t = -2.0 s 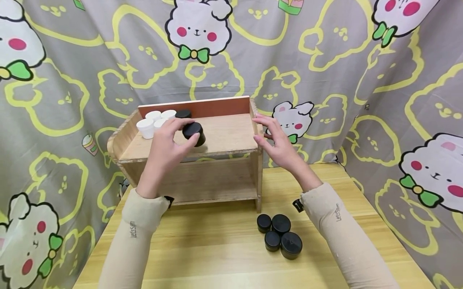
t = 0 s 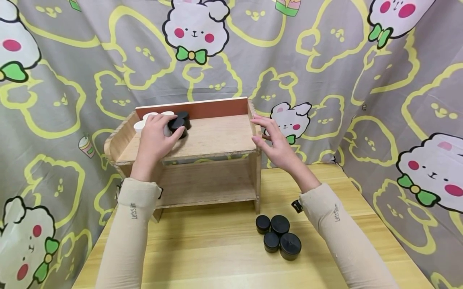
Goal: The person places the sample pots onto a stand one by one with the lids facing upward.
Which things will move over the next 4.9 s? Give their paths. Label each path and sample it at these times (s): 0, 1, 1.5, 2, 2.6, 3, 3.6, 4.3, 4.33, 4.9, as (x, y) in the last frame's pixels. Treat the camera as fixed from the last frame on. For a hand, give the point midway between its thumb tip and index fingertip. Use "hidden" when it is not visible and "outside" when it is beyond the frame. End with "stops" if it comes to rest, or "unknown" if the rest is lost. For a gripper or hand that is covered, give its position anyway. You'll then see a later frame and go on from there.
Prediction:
left hand: (178, 122) (178, 122) (178, 121) (178, 121) (188, 124) (209, 158) (245, 211) (259, 221) (260, 221) (265, 225)

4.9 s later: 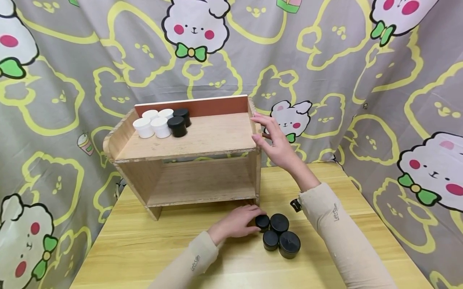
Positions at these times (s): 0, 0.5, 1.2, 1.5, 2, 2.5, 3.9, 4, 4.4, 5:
small black sample pot: (263, 222) (261, 224) (258, 220) (255, 215) (248, 207) (241, 197) (213, 151) (210, 145) (200, 129) (195, 117)
left hand: (265, 224) (264, 225) (262, 220) (259, 216) (251, 207) (244, 197) (213, 149) (209, 143) (200, 126) (195, 112)

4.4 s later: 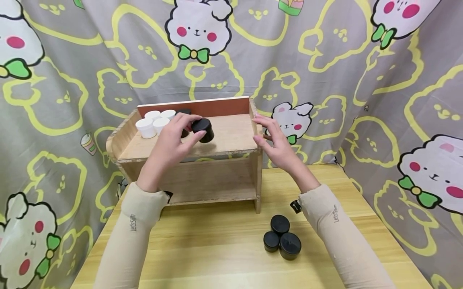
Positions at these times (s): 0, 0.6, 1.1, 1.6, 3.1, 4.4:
small black sample pot: (203, 130) (197, 118) (196, 114) (196, 115) (198, 119) (198, 119)
left hand: (202, 127) (197, 113) stops

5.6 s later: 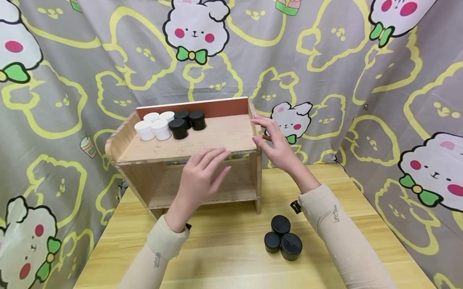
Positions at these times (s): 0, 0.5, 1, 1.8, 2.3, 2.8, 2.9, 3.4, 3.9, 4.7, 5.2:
small black sample pot: (272, 242) (272, 242) (272, 242) (272, 240) (271, 240) (268, 235) (267, 233) (263, 224) (255, 212) (240, 188) (229, 174)
left hand: (230, 160) (257, 205) (267, 232) (274, 243) (274, 243) (272, 237) (271, 236) (267, 226) (260, 212) (243, 188) (232, 173)

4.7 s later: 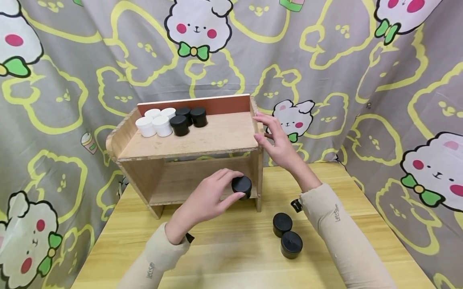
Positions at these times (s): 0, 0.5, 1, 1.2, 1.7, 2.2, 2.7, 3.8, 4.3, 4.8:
small black sample pot: (242, 186) (232, 173) (217, 155) (212, 148) (201, 132) (196, 124) stops
left hand: (244, 187) (234, 171) (218, 153) (212, 146) (200, 129) (194, 121) stops

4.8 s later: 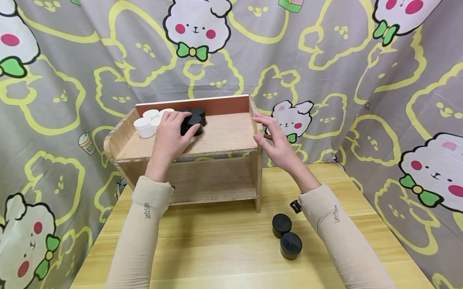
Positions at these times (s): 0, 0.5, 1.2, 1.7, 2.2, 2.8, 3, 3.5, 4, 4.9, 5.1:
left hand: (194, 119) (194, 120) (194, 120) (193, 119) (193, 117) (231, 157) (246, 178) (273, 213) (281, 221) (284, 225) (284, 225)

